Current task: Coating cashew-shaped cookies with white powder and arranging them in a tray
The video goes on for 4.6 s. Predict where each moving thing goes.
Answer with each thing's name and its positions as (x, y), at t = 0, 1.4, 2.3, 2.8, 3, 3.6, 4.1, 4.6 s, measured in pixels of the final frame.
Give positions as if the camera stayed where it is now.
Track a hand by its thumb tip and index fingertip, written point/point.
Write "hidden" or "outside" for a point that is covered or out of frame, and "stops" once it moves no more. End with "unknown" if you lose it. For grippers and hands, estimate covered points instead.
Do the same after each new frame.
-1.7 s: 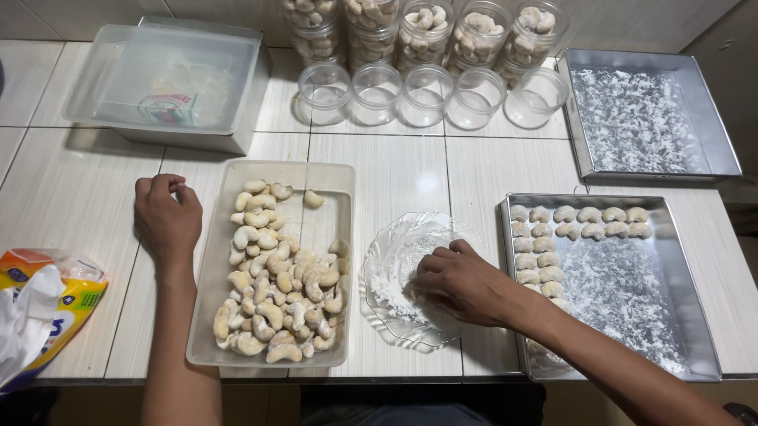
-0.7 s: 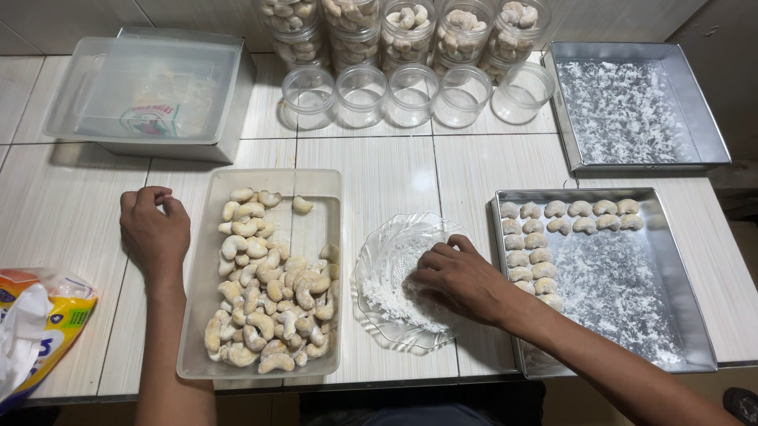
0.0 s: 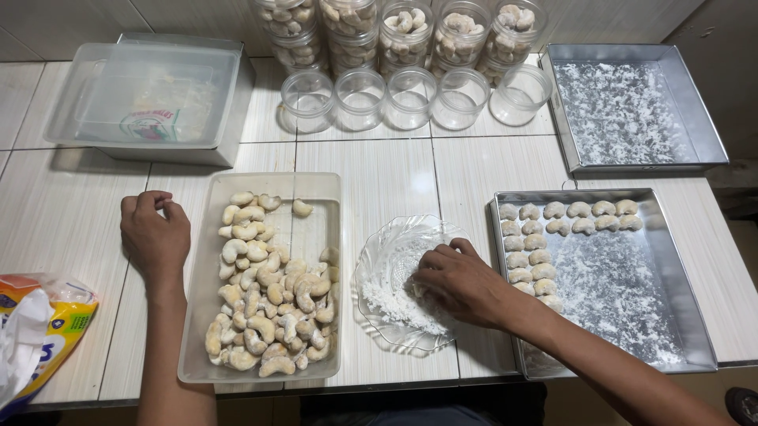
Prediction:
cashew-shaped cookie: (416, 288) hidden hidden hidden hidden hidden hidden (434, 278)
right hand: (437, 294)/(415, 284) (429, 269)/(414, 269) (436, 284)/(430, 282) (443, 245)/(437, 239) (439, 243)/(428, 233) (439, 254)/(424, 243) (434, 252)/(421, 252) (440, 288)/(434, 269)

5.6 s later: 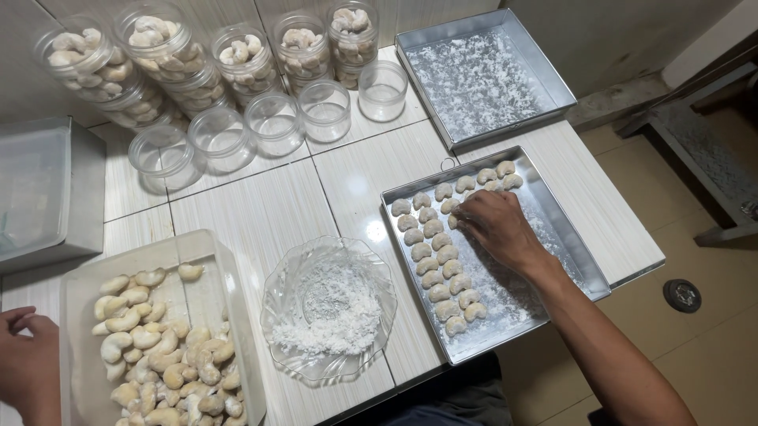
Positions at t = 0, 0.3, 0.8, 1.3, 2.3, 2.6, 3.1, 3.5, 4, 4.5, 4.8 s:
cashew-shaped cookie: (191, 272) (191, 272) (191, 272) (187, 276) (320, 262) (335, 284) (358, 319) (356, 308) (355, 302) (354, 313) (339, 290)
left hand: (20, 325)/(32, 313) (23, 327)/(29, 309) (10, 330)/(10, 324) (5, 329)/(7, 324) (12, 325)/(12, 324) (12, 330)/(21, 318) stops
right hand: (458, 229)/(458, 214) (461, 223)/(460, 210) (335, 306)/(324, 312) (163, 293)/(156, 307) (292, 286)/(291, 281) (331, 283)/(334, 284) (345, 351)/(336, 320) (354, 313)/(335, 312) (356, 308)/(338, 314) (347, 329)/(328, 325) (323, 302)/(310, 298)

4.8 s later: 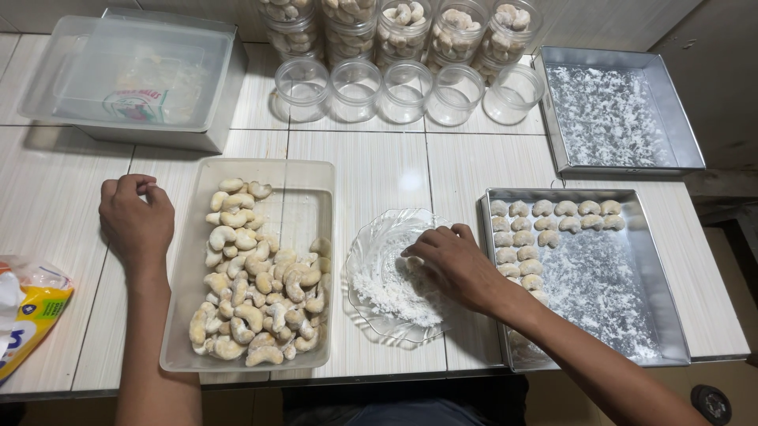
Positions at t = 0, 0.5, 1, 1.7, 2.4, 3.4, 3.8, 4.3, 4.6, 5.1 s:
cashew-shaped cookie: (413, 263) hidden hidden hidden hidden hidden (445, 260) (588, 237) (568, 242) (551, 252)
right hand: (418, 265)/(406, 258) (421, 262)/(413, 257) (424, 258)/(415, 257) (425, 272)/(412, 269) (454, 265)/(440, 265) (464, 267)/(454, 270) (453, 266)/(446, 251) (593, 240)/(598, 229) (578, 247)/(578, 233) (560, 256)/(563, 243)

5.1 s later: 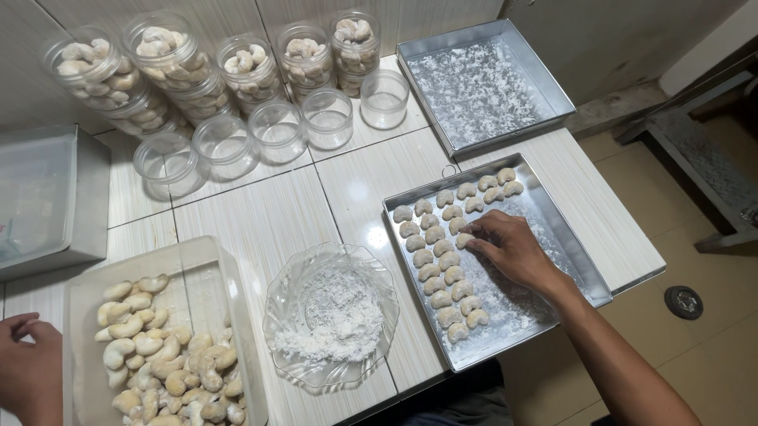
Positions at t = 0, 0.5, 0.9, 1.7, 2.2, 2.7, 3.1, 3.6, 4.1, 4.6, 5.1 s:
translucent rectangular cookie tub: (158, 350) (158, 350) (158, 350) (158, 350) (158, 350) (158, 350) (158, 350) (158, 350) (158, 350) (158, 373) (163, 355)
cashew-shaped cookie: hidden hidden hidden hidden hidden (161, 328) (319, 289) (353, 304) (338, 340) hidden hidden
left hand: (29, 330)/(35, 318) (21, 338)/(28, 317) (19, 337)/(27, 318) (5, 338)/(7, 334) (7, 336)/(11, 332) (11, 334)/(13, 332) (17, 335)/(16, 331) (19, 341)/(31, 324) (9, 338)/(20, 326) (76, 325)/(75, 289) (79, 308)/(87, 275)
right hand: (469, 245)/(468, 231) (364, 295)/(381, 297) (312, 320)/(330, 307) (196, 324)/(193, 335) (217, 311)/(224, 316) (152, 341)/(146, 335) (308, 301)/(310, 297) (359, 307)/(348, 306) (328, 360)/(326, 337) (346, 328)/(332, 320) (345, 335)/(336, 325)

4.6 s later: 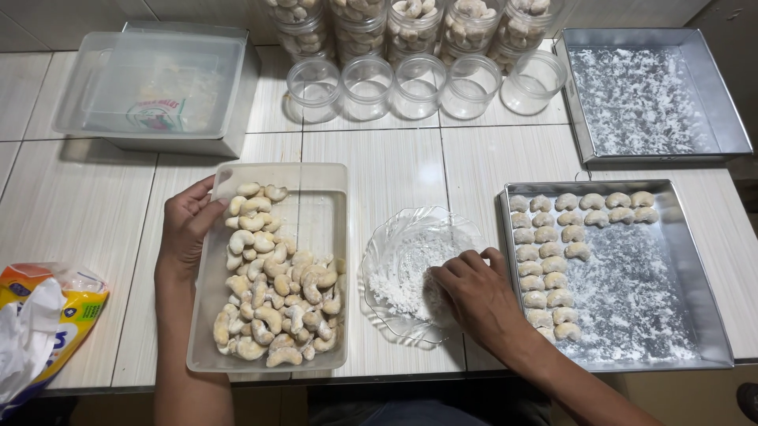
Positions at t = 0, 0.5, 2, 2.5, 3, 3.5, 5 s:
translucent rectangular cookie tub: (272, 266) (277, 253) (285, 242) stops
left hand: (228, 201)/(229, 172) (230, 189)/(238, 163) (212, 175)/(218, 178) stops
right hand: (446, 287)/(434, 275) (443, 293)/(436, 280) (454, 278)/(442, 267) (462, 257)/(445, 241) (457, 253)/(450, 242) (471, 260)/(450, 249) (470, 269)/(465, 260)

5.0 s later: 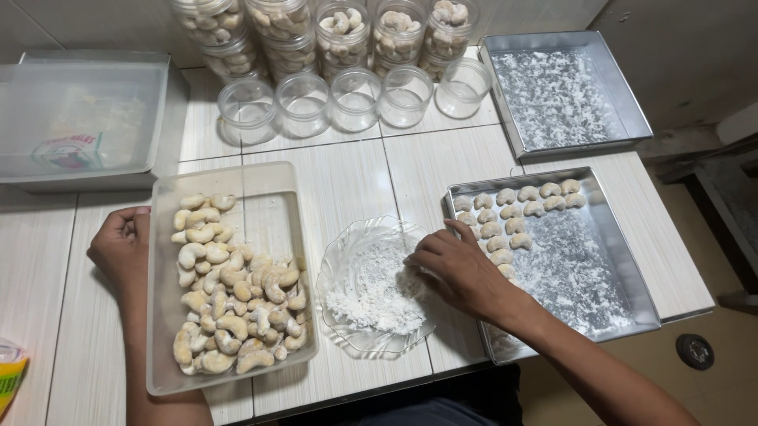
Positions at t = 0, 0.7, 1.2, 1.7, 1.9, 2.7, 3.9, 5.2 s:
cashew-shaped cookie: (411, 284) (535, 256) (521, 257) (519, 261) (518, 262) (518, 262) (518, 262) hidden
cashew-shaped cookie: hidden hidden hidden hidden hidden (219, 279) (235, 268) (382, 252)
left hand: (139, 214)/(147, 214) (137, 214)/(142, 218) (132, 218)/(139, 219) (133, 221)/(138, 216) (132, 220)/(141, 214) (127, 213)/(139, 213) (124, 210)/(134, 211) (133, 215)/(142, 213)
right hand: (418, 274)/(412, 267) (538, 263)/(540, 247) (525, 264)/(526, 248) (470, 274)/(466, 263) (401, 288)/(391, 297) (301, 275)/(289, 270) (246, 266)/(250, 264) (396, 254)/(394, 258)

